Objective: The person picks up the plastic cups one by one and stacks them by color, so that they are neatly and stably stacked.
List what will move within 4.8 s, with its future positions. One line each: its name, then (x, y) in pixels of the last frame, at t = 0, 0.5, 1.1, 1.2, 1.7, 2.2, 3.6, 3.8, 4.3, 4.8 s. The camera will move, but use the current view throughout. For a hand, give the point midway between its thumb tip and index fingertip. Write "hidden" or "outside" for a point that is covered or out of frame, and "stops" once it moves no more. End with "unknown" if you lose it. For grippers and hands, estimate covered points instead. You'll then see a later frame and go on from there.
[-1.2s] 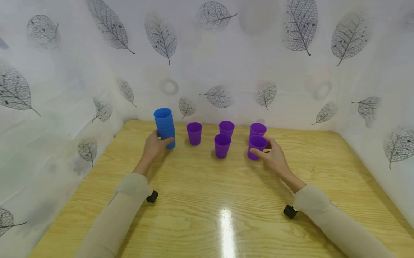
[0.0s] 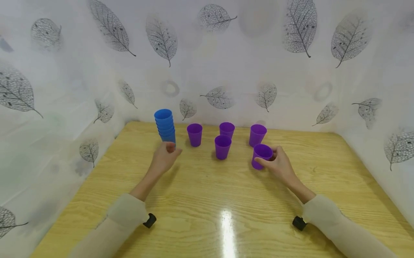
purple plastic cup: (261, 156) (267, 164) (272, 173) (272, 174) (271, 177) (271, 177) (271, 177) (271, 177) (270, 180) (270, 181)
purple plastic cup: (195, 135) (195, 135) (195, 135) (195, 135) (195, 134) (194, 135) (247, 144) (258, 150) (275, 156) (274, 172)
left hand: (176, 146) (185, 139) (189, 130) (190, 130) (193, 128) (194, 128) (251, 138) (264, 144) (280, 152) (280, 156)
right hand: (261, 155) (267, 163) (271, 172) (271, 174) stops

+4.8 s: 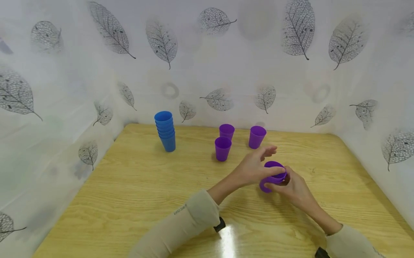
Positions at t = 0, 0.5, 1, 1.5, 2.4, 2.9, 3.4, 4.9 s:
purple plastic cup: (223, 149) (223, 149) (223, 149) (223, 149) (222, 149) (222, 149) (225, 146) (266, 151)
left hand: (280, 158) (258, 149) (229, 137) (214, 134) (222, 142) (223, 142) (226, 139) (269, 143)

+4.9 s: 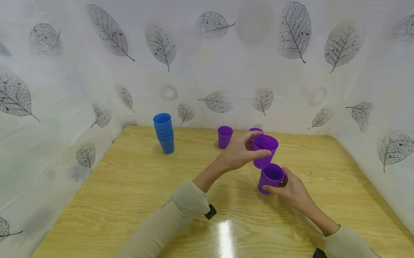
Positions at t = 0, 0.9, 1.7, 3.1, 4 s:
purple plastic cup: (265, 151) (279, 159) (274, 171) stops
left hand: (267, 144) (282, 153) (260, 146) (218, 130) (224, 132)

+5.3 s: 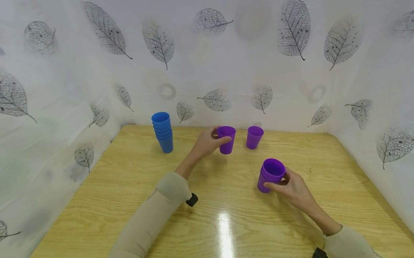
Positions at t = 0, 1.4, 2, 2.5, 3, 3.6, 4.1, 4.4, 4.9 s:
purple plastic cup: (226, 140) (280, 151) (281, 159) (276, 168) stops
left hand: (227, 134) (282, 146) (284, 155) (277, 149) (260, 140) (249, 131) stops

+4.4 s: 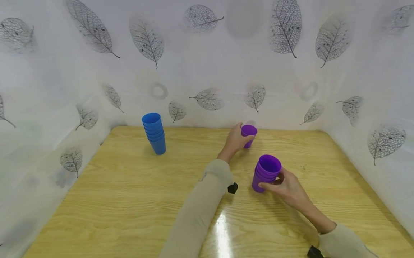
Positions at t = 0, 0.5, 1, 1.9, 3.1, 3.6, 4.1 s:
purple plastic cup: (248, 136) (245, 136) (237, 138) (249, 141) (274, 154) (271, 164) (270, 163)
left hand: (247, 129) (245, 129) (239, 131) (251, 132) (278, 147) (275, 150) (242, 148)

